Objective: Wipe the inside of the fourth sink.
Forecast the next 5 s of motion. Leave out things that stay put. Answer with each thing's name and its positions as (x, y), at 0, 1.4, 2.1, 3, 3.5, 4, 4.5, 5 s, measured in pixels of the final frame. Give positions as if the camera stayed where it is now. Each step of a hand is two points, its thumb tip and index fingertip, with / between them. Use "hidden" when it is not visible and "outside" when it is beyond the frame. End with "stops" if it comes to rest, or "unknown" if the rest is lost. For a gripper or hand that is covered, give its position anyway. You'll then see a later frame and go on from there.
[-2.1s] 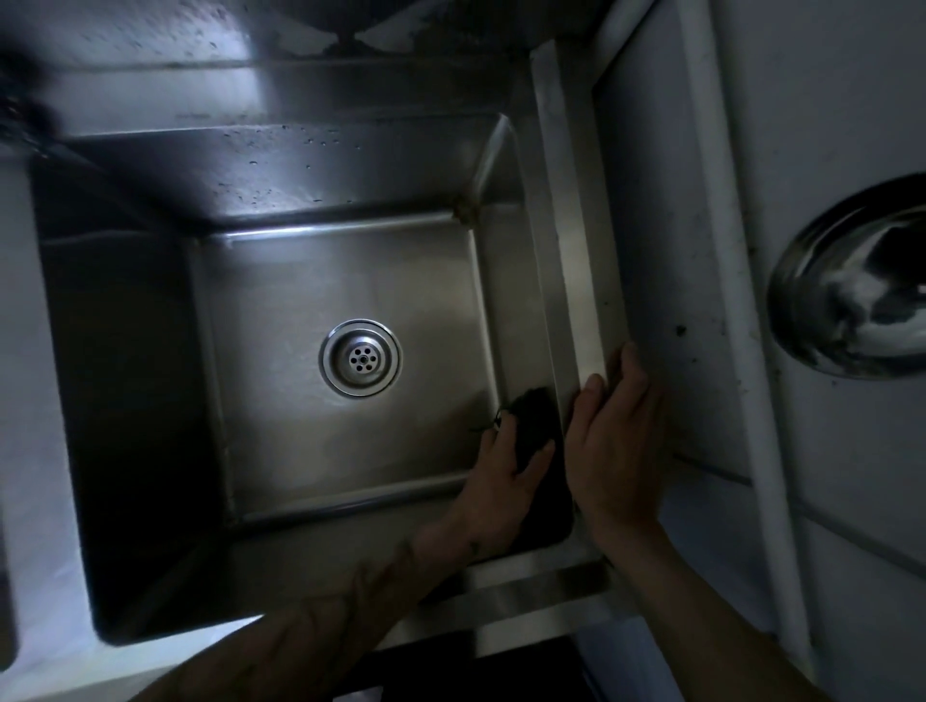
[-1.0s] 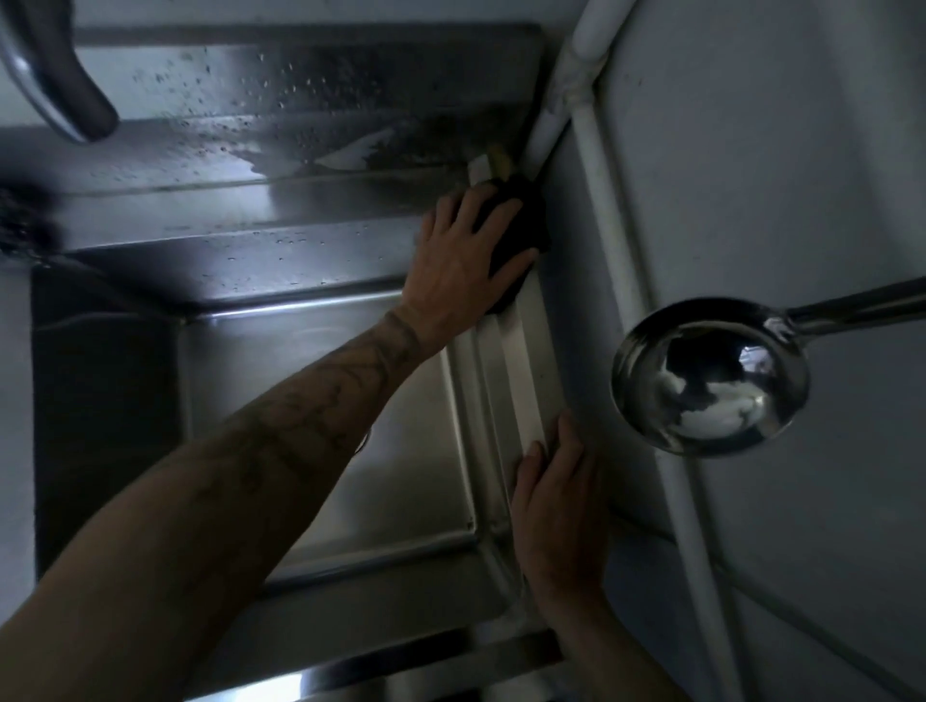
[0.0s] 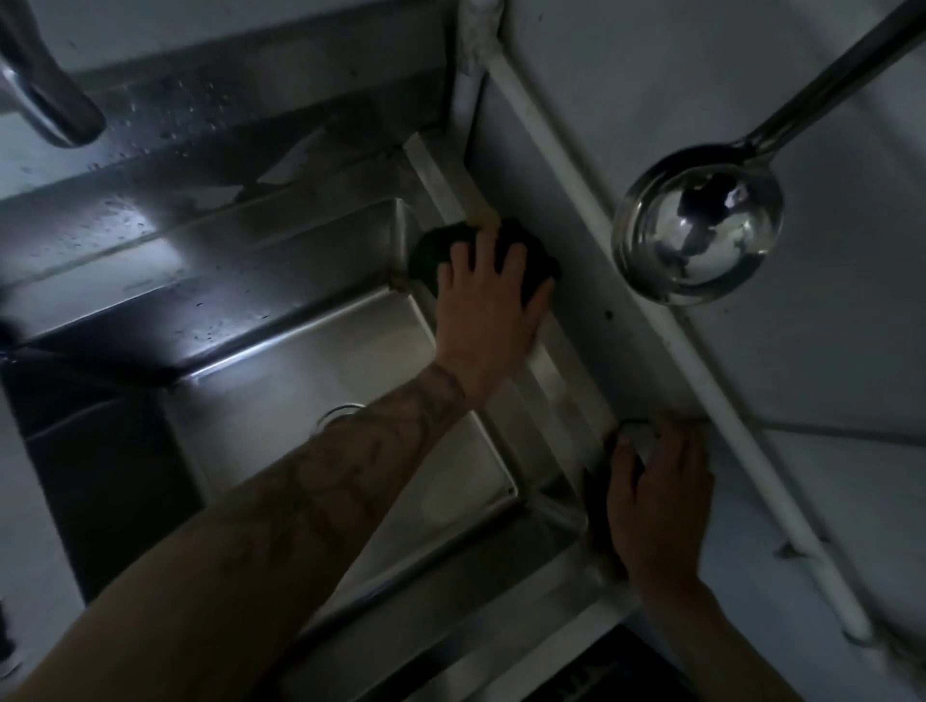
dark green rag: (483, 263) (564, 386) (595, 533) (495, 635) (464, 649) (418, 681) outside outside
left hand: (540, 282)/(512, 251) (615, 418)/(585, 381) (463, 692)/(434, 605) (427, 688)/(414, 620) outside/(347, 662) outside outside outside
right hand: (629, 442)/(651, 428) (686, 512)/(694, 491) (565, 567)/(588, 538) (466, 652)/(481, 618) (458, 673)/(469, 636) (418, 693)/(432, 653) outside outside

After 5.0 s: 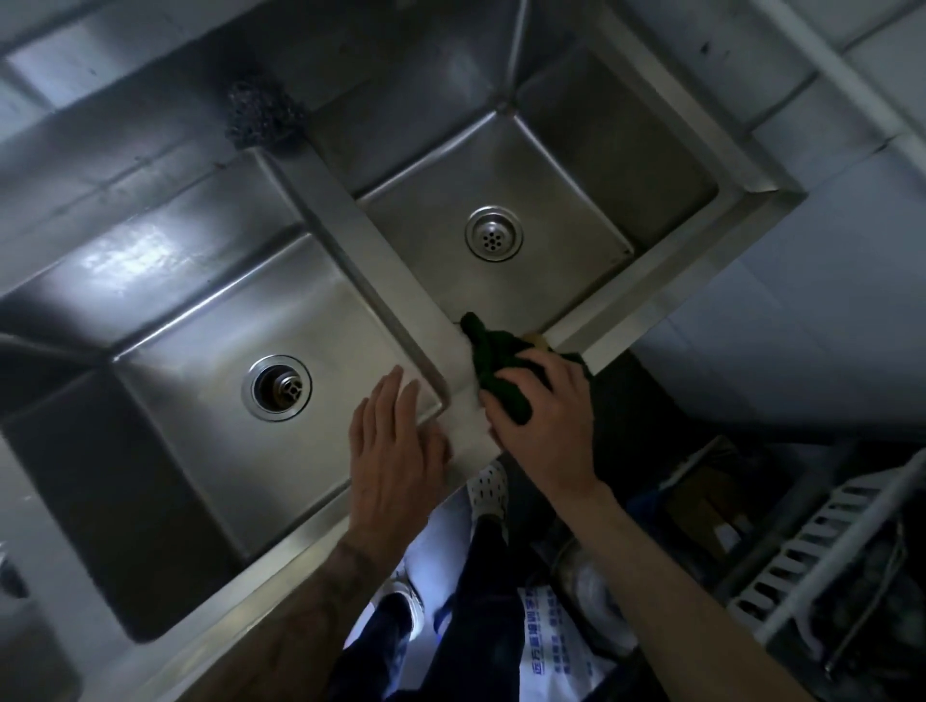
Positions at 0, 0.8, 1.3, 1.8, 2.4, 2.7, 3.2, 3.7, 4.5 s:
dark green rag: (509, 369) (367, 267) (320, 207) (330, 217) (423, 424) (452, 397) (356, 478) (316, 525) (228, 593)
left hand: (420, 428)/(405, 393) (363, 475)/(348, 443) (365, 480)/(352, 444) (365, 478)/(350, 443) (355, 478)/(345, 453) (286, 539)/(276, 510) (257, 566)/(247, 531) (250, 566)/(237, 533) outside/(25, 684)
right hand: (491, 389)/(506, 376) (345, 278)/(364, 248) (298, 211)/(326, 190) (308, 227)/(339, 210) (397, 459)/(416, 429) (416, 427)/(447, 408) (324, 504)/(358, 480) (281, 550)/(313, 516) (201, 623)/(230, 587)

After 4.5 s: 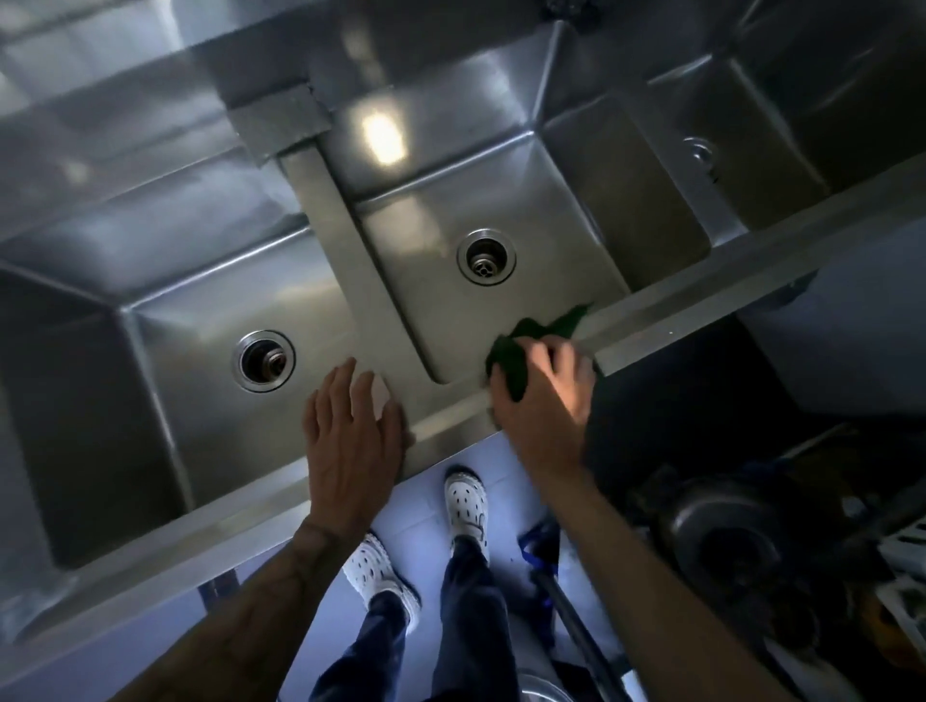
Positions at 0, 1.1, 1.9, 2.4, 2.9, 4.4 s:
dark green rag: (527, 350) (341, 261) (299, 177) (419, 382) (365, 429) (46, 585)
left hand: (383, 405)/(363, 383) (328, 438)/(314, 414) (329, 438)/(317, 411) (324, 436)/(314, 415) (167, 505)/(173, 480) (58, 583)/(15, 589)
right hand: (504, 367)/(524, 349) (336, 287)/(352, 266) (296, 201)/(315, 182) (416, 415)/(428, 385) (353, 452)/(370, 428) (163, 508)/(173, 490)

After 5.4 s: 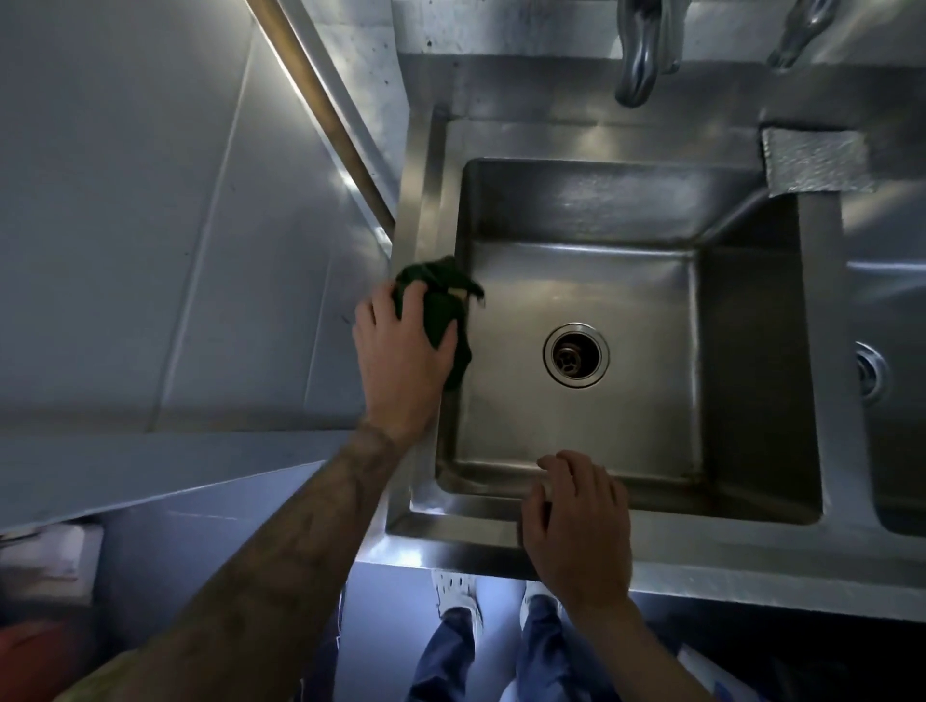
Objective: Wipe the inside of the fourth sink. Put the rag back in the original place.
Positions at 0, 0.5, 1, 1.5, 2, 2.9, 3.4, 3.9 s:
dark green rag: (438, 310) (462, 173) (437, 336) (449, 513) outside hidden hidden outside
left hand: (452, 325)/(419, 291) (466, 180)/(431, 139) (452, 362)/(418, 312) (475, 545)/(429, 506) outside/(905, 669) unknown
right hand: (544, 488)/(547, 472) (542, 492)/(547, 471) (539, 490)/(546, 467) (642, 577)/(645, 540) outside unknown

